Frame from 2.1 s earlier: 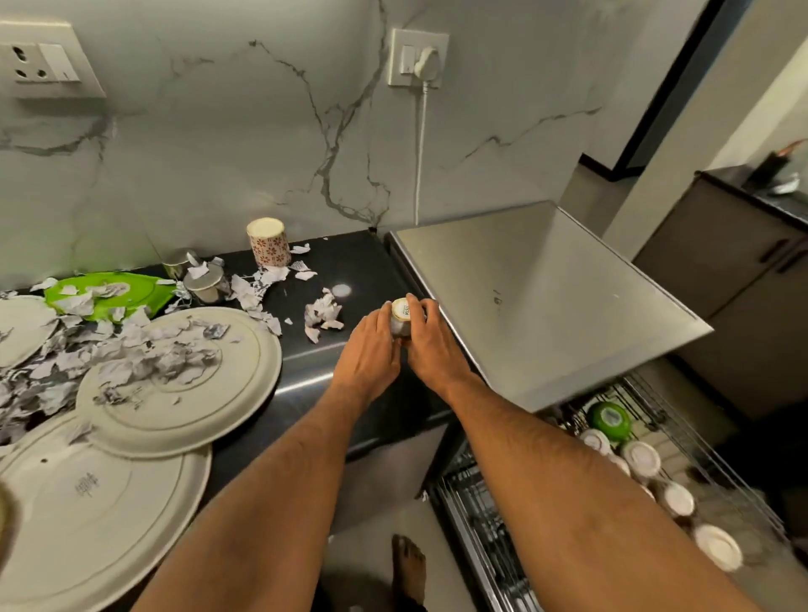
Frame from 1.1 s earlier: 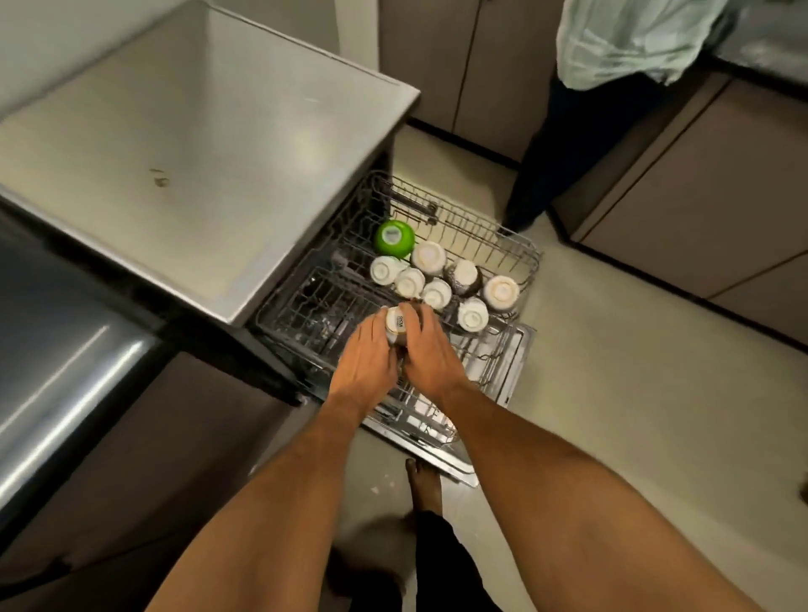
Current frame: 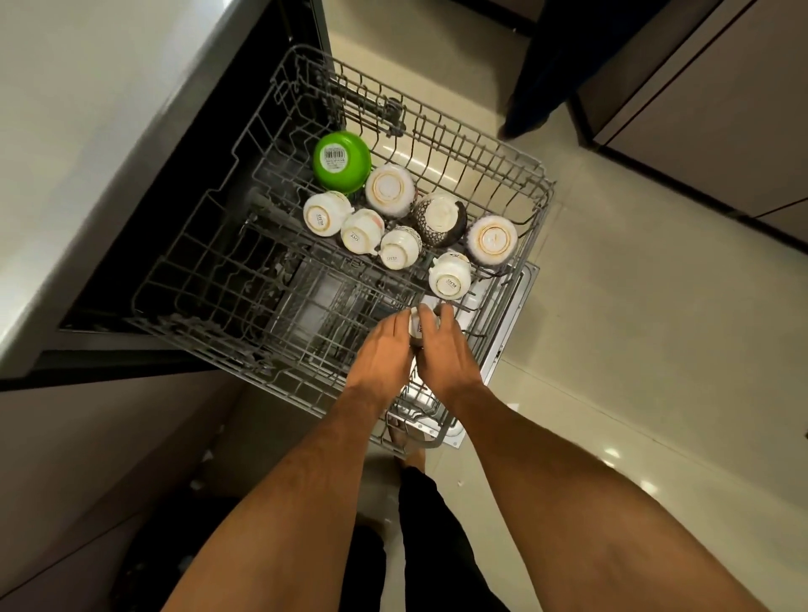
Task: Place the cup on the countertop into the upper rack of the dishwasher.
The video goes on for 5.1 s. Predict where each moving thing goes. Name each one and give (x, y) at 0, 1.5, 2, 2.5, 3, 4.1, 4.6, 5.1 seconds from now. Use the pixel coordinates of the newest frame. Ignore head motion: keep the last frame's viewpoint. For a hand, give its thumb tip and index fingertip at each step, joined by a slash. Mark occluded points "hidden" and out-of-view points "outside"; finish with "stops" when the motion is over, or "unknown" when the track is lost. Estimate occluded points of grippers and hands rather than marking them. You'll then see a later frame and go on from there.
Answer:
left hand: (405, 350)/(407, 306) (310, 341)/(289, 287) outside outside outside outside unknown
right hand: (428, 358)/(421, 305) (352, 348)/(347, 276) outside outside outside outside unknown

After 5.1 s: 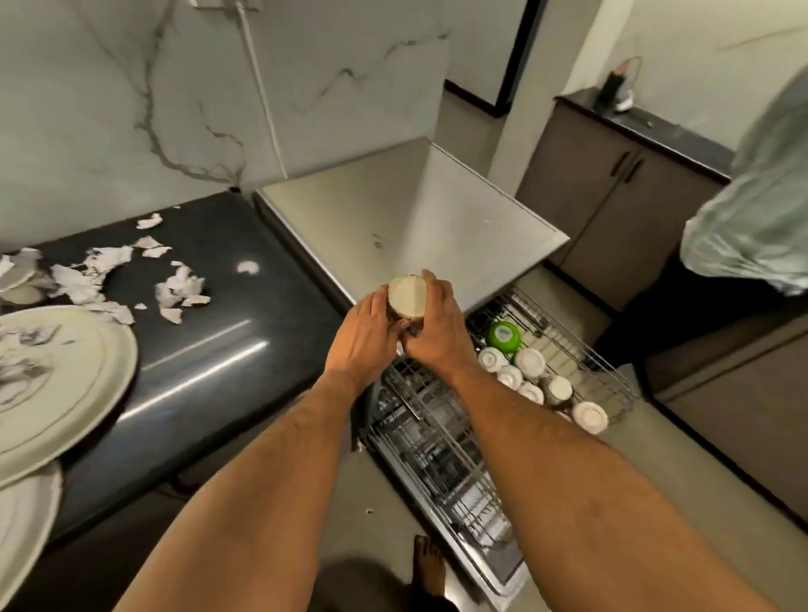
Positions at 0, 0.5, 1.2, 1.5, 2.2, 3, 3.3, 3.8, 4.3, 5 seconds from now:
cream mug with red flowers: (407, 300) (505, 354) (510, 401) (507, 405) (505, 402) (515, 403) stops
left hand: (404, 316)/(388, 286) (504, 371)/(492, 344) (510, 415)/(499, 390) (503, 420)/(495, 393) (499, 411)/(492, 389) (442, 353)/(428, 320) (344, 329)/(323, 293) (130, 325)/(79, 291) (12, 312)/outside (14, 292)/outside
right hand: (403, 333)/(426, 272) (500, 380)/(519, 333) (516, 425)/(519, 386) (511, 431)/(516, 391) (507, 431)/(515, 386) (460, 360)/(468, 314) (365, 330)/(377, 287) (170, 317)/(167, 259) (37, 291)/(28, 241) (12, 287)/(2, 246)

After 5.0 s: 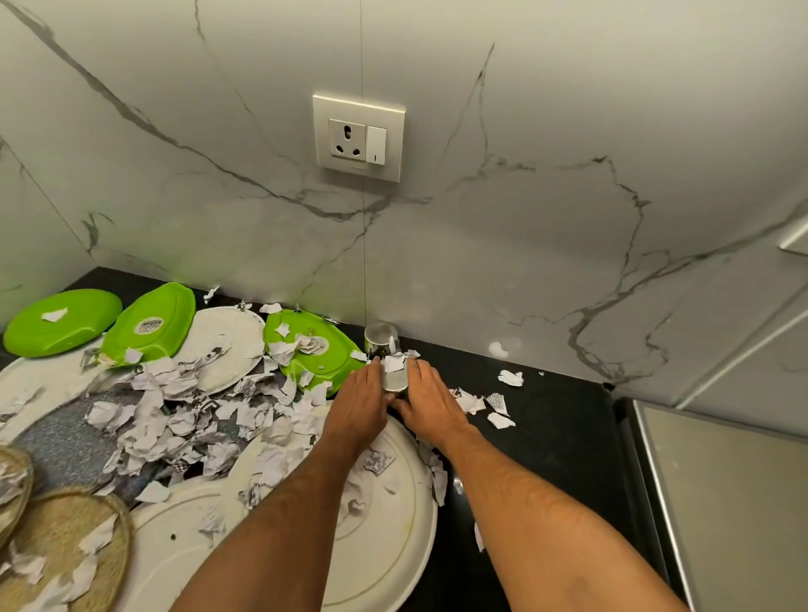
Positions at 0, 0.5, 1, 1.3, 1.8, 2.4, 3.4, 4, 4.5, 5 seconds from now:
wide steel cup: (394, 376) (402, 356) (410, 424) (434, 531) outside outside outside outside stops
left hand: (390, 399)/(374, 360) (396, 366)/(377, 339) (415, 433)/(402, 405) (425, 545)/(414, 499) outside outside outside outside outside outside
right hand: (392, 398)/(410, 356) (402, 372)/(428, 332) (420, 445)/(431, 412) (431, 559)/(460, 499) outside outside outside outside outside outside

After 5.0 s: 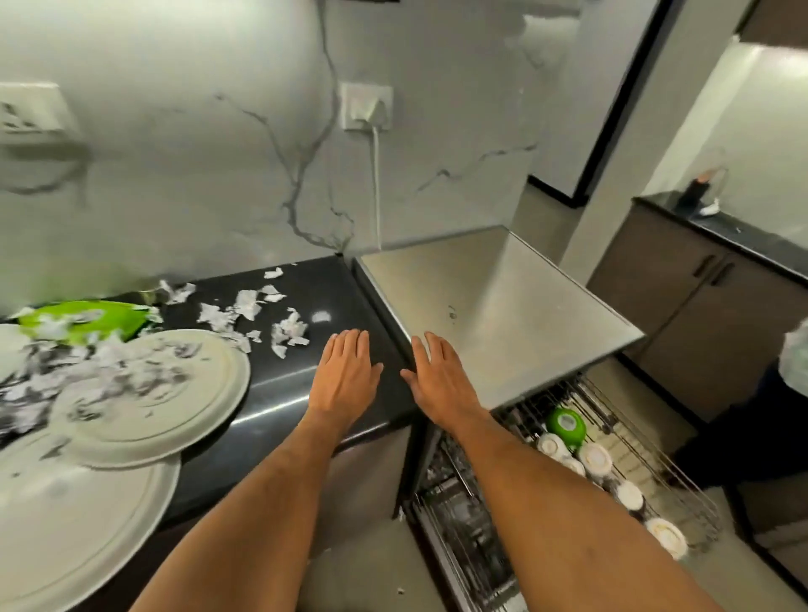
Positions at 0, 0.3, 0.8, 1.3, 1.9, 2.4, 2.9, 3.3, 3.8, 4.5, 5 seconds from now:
small steel cup: (151, 295) (151, 295) (151, 295) (155, 288) (153, 283) (157, 254) (231, 312) (350, 376) (511, 438) (510, 470) (491, 476)
left hand: (378, 366)/(360, 335) (283, 343)/(258, 318) (169, 319)/(140, 305) (158, 311)/(137, 302) (147, 294)/(137, 279) (156, 269)/(137, 246) (231, 330)/(212, 304) (351, 405)/(343, 351) (512, 458)/(515, 411) (506, 463)/(509, 433) (494, 467)/(489, 451)
right hand: (403, 370)/(418, 336) (313, 338)/(323, 301) (196, 302)/(197, 269) (166, 294)/(161, 271) (160, 287)/(150, 267) (171, 267)/(160, 236) (232, 334)/(229, 288) (350, 403)/(352, 355) (515, 460)/(523, 419) (521, 489)/(523, 454) (493, 498)/(497, 458)

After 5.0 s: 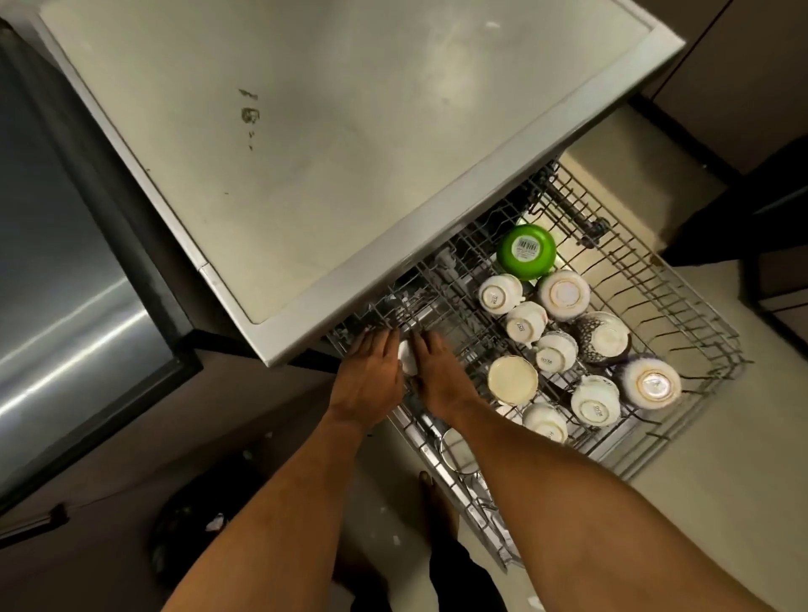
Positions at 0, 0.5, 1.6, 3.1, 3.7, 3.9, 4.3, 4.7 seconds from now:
grey wire upper dishwasher rack: (530, 360) (530, 360) (530, 360) (530, 360) (528, 352) (518, 335) (499, 315) (483, 300)
left hand: (397, 361)/(392, 334) (398, 358)/(393, 328) (458, 496)/(424, 453) (615, 493)/(570, 484) (581, 473)/(553, 468) (571, 452)/(541, 447) (544, 423)/(519, 417) (522, 404)/(503, 391)
right hand: (409, 389)/(412, 333) (414, 387)/(407, 332) (505, 449)/(495, 401) (654, 455)/(626, 412) (626, 435)/(615, 398) (613, 415)/(602, 378) (596, 387)/(577, 351) (571, 368)/(559, 330)

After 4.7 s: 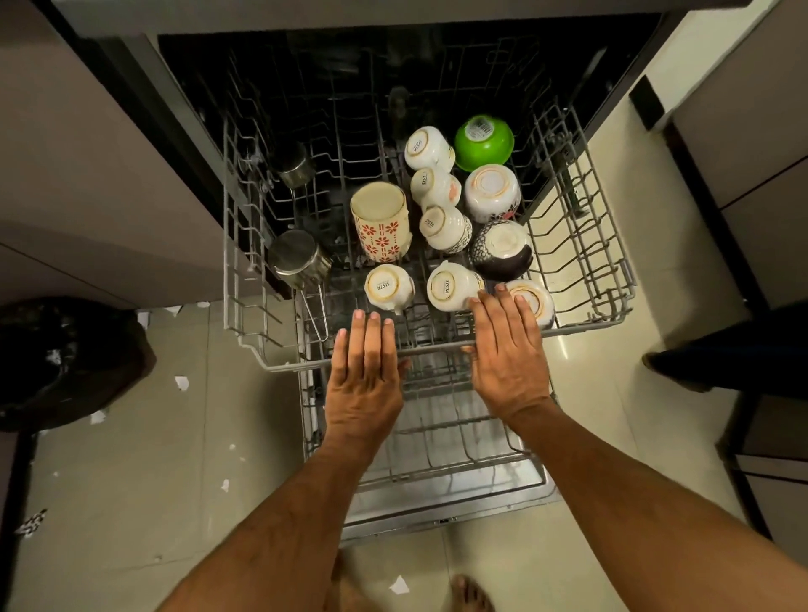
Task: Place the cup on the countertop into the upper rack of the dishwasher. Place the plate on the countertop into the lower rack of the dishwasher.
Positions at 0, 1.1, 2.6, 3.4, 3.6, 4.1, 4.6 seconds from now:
grey wire upper dishwasher rack: (417, 212) (398, 135) (393, 93) (390, 92) (390, 92) (390, 92) hidden
left hand: (399, 355)/(380, 316) (385, 187)/(345, 144) (316, 176)/(266, 117) unknown
right hand: (470, 333)/(483, 295) (436, 171)/(447, 138) (407, 150)/(427, 109) unknown

